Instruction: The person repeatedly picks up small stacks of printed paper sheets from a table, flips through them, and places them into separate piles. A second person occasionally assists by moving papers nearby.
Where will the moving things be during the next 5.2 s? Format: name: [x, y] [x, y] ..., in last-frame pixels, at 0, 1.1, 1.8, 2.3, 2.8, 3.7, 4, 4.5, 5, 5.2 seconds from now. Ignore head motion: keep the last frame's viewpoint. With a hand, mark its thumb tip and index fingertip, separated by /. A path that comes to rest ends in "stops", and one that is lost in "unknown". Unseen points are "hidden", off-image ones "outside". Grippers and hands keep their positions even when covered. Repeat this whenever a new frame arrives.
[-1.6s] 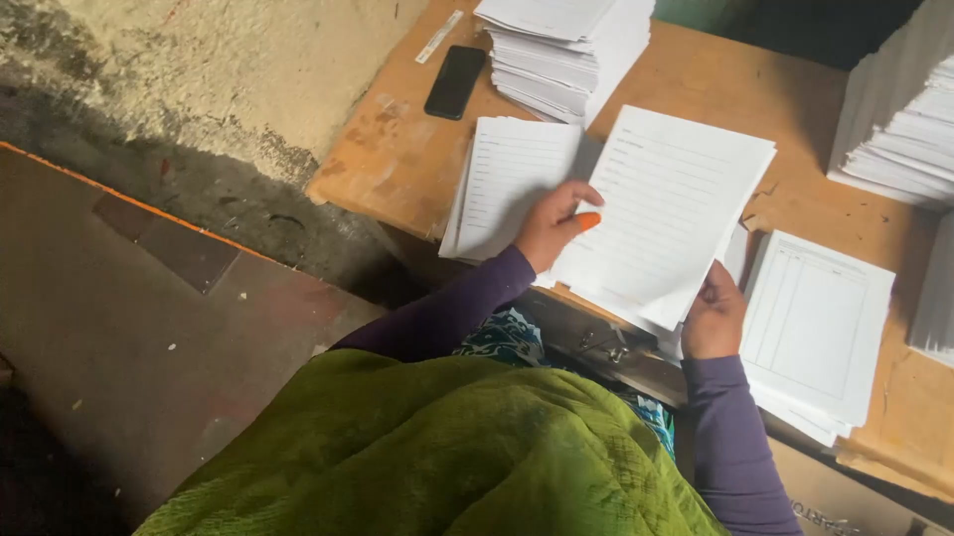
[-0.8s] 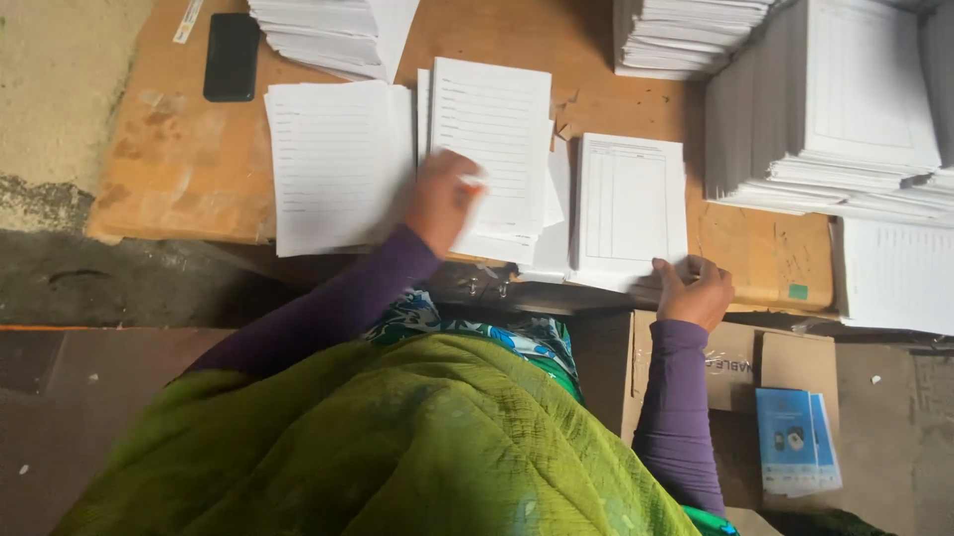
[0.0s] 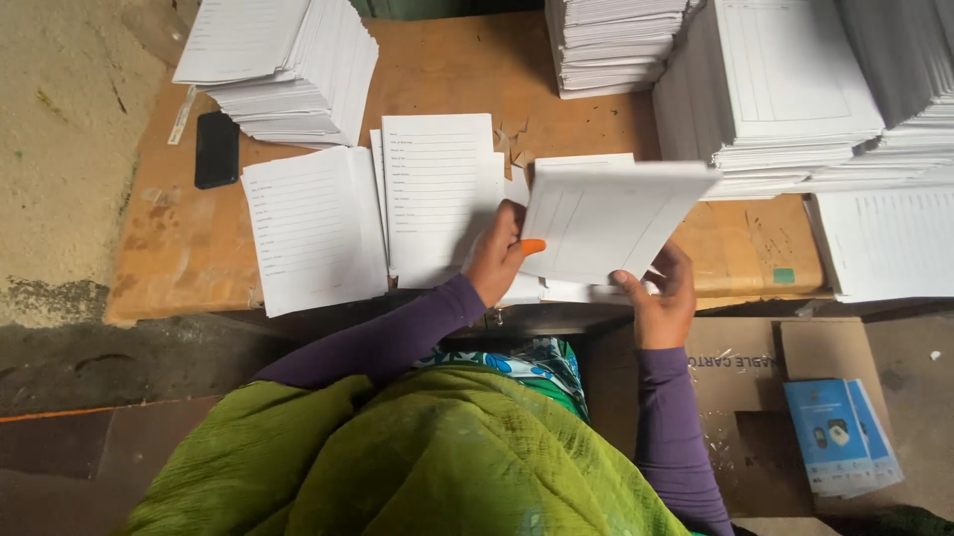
folded sheets with printed table: [604, 223] [643, 185] [618, 174] [465, 177] hidden hidden hidden hidden hidden hidden
white booklet with lined front page: [438, 194] [438, 194] [447, 177] [395, 179] [324, 198] [293, 221] stops
folded sheets with printed table: [584, 161] [584, 161] [584, 161] [584, 161] [584, 161] [600, 219] [572, 238] [543, 275] [574, 265] [627, 264]
left hand: [520, 240]/[521, 224] [476, 238]/[464, 231] [415, 205]/[414, 204] [331, 200]/[346, 184] [278, 216]/[272, 191] [556, 245]/[538, 213] [485, 259]/[487, 230] [424, 274]/[453, 265] [452, 271]/[474, 258] [468, 254]/[469, 231]
right hand: [612, 274]/[659, 242] [636, 256]/[660, 231] [618, 243]/[628, 244] [481, 210]/[490, 195] [492, 237]/[495, 213] [526, 288]/[531, 275] [559, 268]/[631, 230] [528, 272]/[528, 261] [570, 272]/[579, 264] [608, 262]/[617, 257]

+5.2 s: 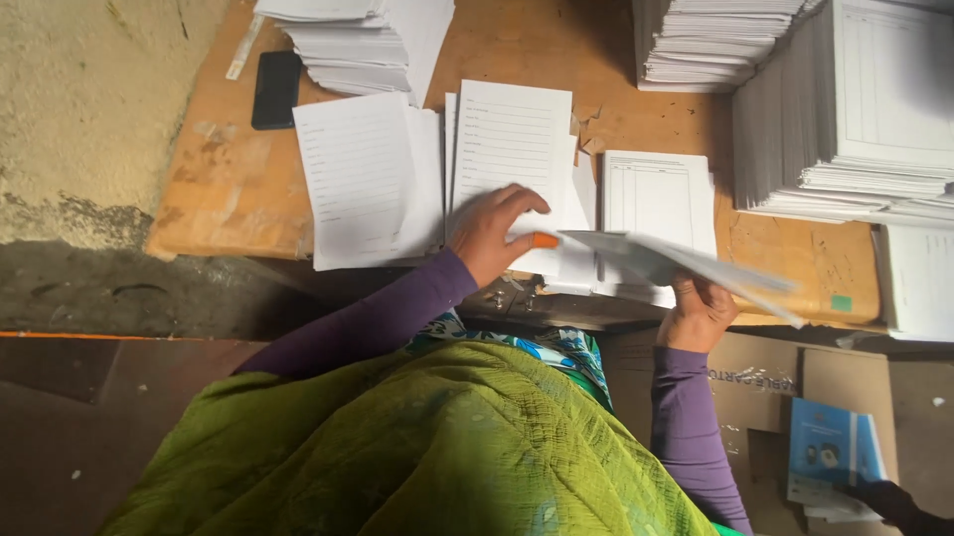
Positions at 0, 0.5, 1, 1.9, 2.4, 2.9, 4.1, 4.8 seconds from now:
folded sheets with printed table: [678, 268] [655, 292] [672, 289] [717, 216] [529, 156] hidden hidden hidden
white booklet with lined front page: [511, 161] [511, 161] [511, 161] [517, 168] [460, 138] [404, 157] [355, 177] hidden
thick bundle of white booklets: hidden hidden hidden hidden hidden hidden [362, 177] [346, 266]
left hand: [538, 234]/[544, 211] [541, 218]/[543, 199] [540, 219]/[530, 195] [515, 189]/[507, 181] [412, 166]/[421, 154] [366, 177]/[361, 151] [358, 180]/[344, 168] [271, 273]/[295, 250]
right hand: [674, 262]/[684, 259] [703, 295]/[675, 267] [706, 278]/[679, 269] [693, 268]/[700, 280] [544, 188]/[556, 167] [476, 198]/[472, 172] [399, 247]/[406, 200] [415, 261]/[393, 237]

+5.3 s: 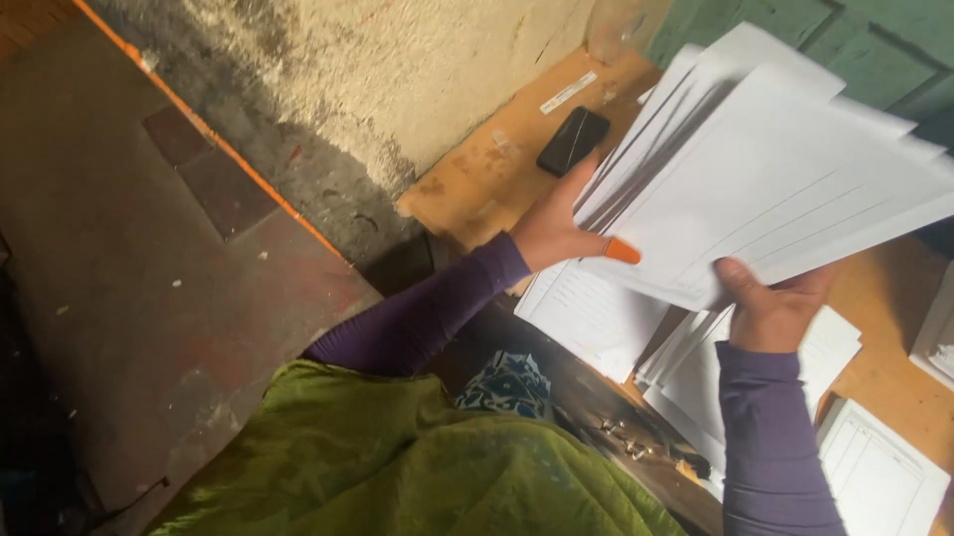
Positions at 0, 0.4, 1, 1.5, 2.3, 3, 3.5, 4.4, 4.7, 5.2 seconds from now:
thick bundle of white booklets: [753, 171] [663, 261] [638, 244] [631, 211] [613, 218] [632, 255] [633, 286] outside outside outside
left hand: [636, 258]/[610, 148] [610, 289]/[584, 185] [605, 259]/[561, 199] [604, 242]/[576, 183] [569, 253]/[549, 164] [587, 295]/[571, 225] [571, 268]/[582, 246] outside outside [733, 306]/[731, 302]
right hand: [721, 256]/[831, 204] [633, 285]/[708, 242] [609, 286]/[655, 257] [632, 234]/[689, 187] [631, 246]/[690, 212] [631, 226]/[742, 79] [704, 328]/[708, 293] outside outside outside

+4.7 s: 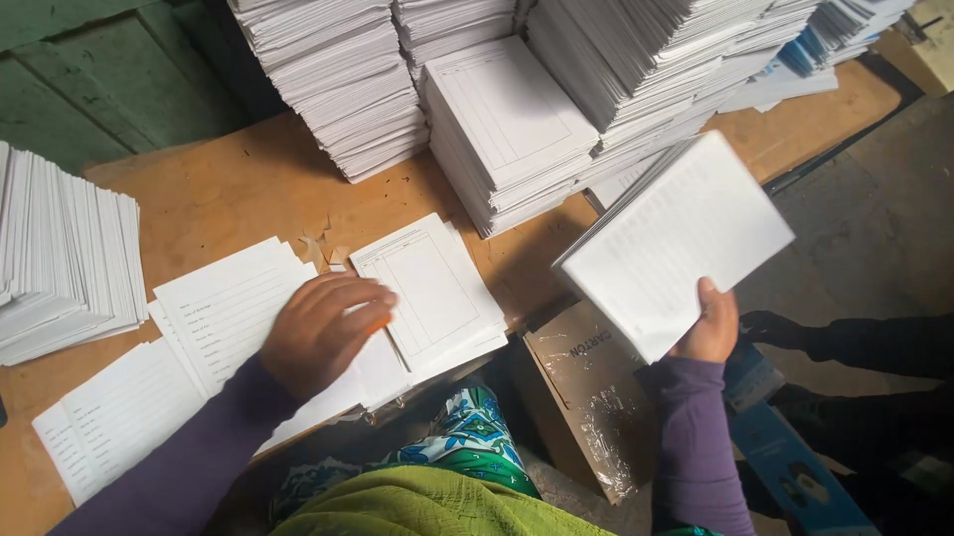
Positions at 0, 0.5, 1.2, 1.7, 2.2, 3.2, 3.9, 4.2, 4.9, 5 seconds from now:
thick bundle of white booklets: [678, 246] [697, 192] hidden hidden hidden hidden hidden hidden [596, 220] [596, 220]
bundle of white booklets: [119, 417] [119, 417] [145, 431] [124, 426] outside [35, 455] outside outside [248, 511] [273, 499]
left hand: [377, 316]/[399, 305] [115, 387]/[110, 387] [72, 468]/[55, 478] [96, 455]/[58, 448] outside [33, 481]/outside [14, 533]/outside outside [240, 495]/[244, 501] [275, 475]/[271, 489]
right hand: [707, 289]/[714, 276] [711, 214]/[722, 226] [399, 296]/[395, 263] [200, 505]/[171, 494] [107, 491]/[74, 471] [110, 460]/[109, 379] [60, 452]/[27, 422] [4, 475]/outside [360, 394]/[345, 370] [376, 396]/[359, 365]

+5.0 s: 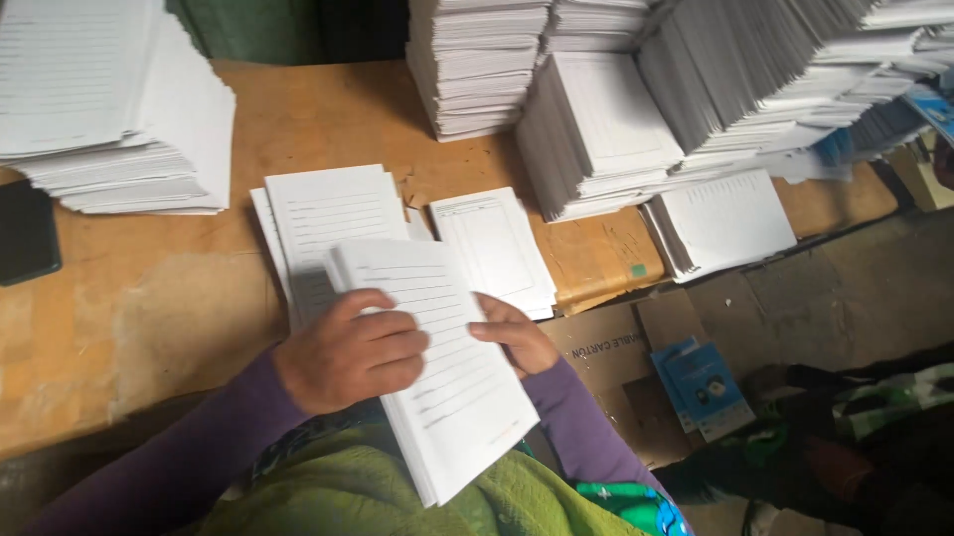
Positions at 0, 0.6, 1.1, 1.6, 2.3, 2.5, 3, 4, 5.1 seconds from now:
bundle of white booklets: [432, 365] [773, 204] hidden hidden [701, 232] stops
folded sheets with printed table: [489, 249] [489, 249] [489, 249] [489, 249] [489, 249] [497, 253] [496, 248] [515, 308] [549, 226]
left hand: [418, 352]/[413, 363] [321, 311]/[330, 264] [260, 289]/[249, 226] [269, 313]/[271, 289] [465, 274]/[446, 244] [465, 271]/[440, 226] [467, 256]/[455, 244] [451, 297]/[452, 301] [386, 291]/[380, 293]
right hand: [474, 323]/[454, 296] [774, 234]/[803, 255] [665, 228]/[699, 225] [594, 196]/[608, 178] [527, 295]/[550, 274] [523, 294]/[549, 273] [525, 296]/[551, 273] [529, 308]/[526, 266] [549, 281]/[563, 263]

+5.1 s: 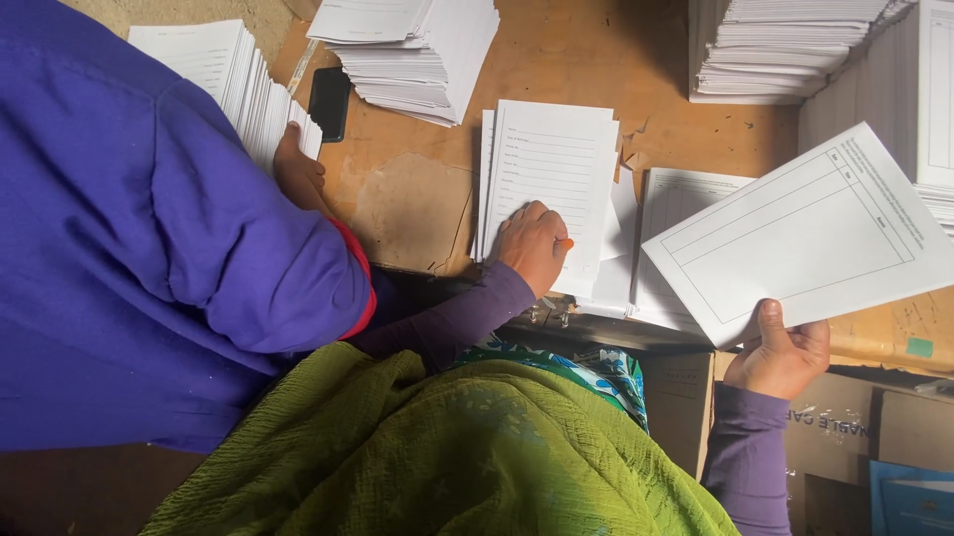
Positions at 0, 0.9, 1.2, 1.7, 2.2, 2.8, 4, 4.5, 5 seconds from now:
folded sheets with printed table: [797, 235] [652, 203] [557, 180] hidden hidden hidden hidden hidden hidden
white booklet with lined front page: [552, 182] [501, 187] [487, 164] [426, 209] [403, 213] stops
folded sheets with printed table: [678, 208] [678, 208] [678, 208] [678, 208] [678, 208] [704, 256] [757, 233] [652, 232] [615, 286]
white booklet with lined front page: hidden hidden hidden [549, 180] [549, 180] [549, 180] [552, 188] [513, 187] [514, 175]
left hand: [565, 243]/[559, 242] [444, 190]/[464, 187] [435, 199]/[453, 193] [401, 228]/[400, 207] [534, 235]/[539, 223] [652, 253]/[659, 229] [566, 228]/[554, 225] [442, 188]/[459, 174] [449, 196]/[468, 181]
right hand: [764, 302]/[797, 289] [663, 234]/[686, 212] [577, 202]/[589, 180] [536, 228]/[542, 204] [718, 291]/[773, 283] [700, 314]/[780, 298] [748, 294]/[785, 277] [692, 280]/[714, 266] [712, 326]/[676, 283]

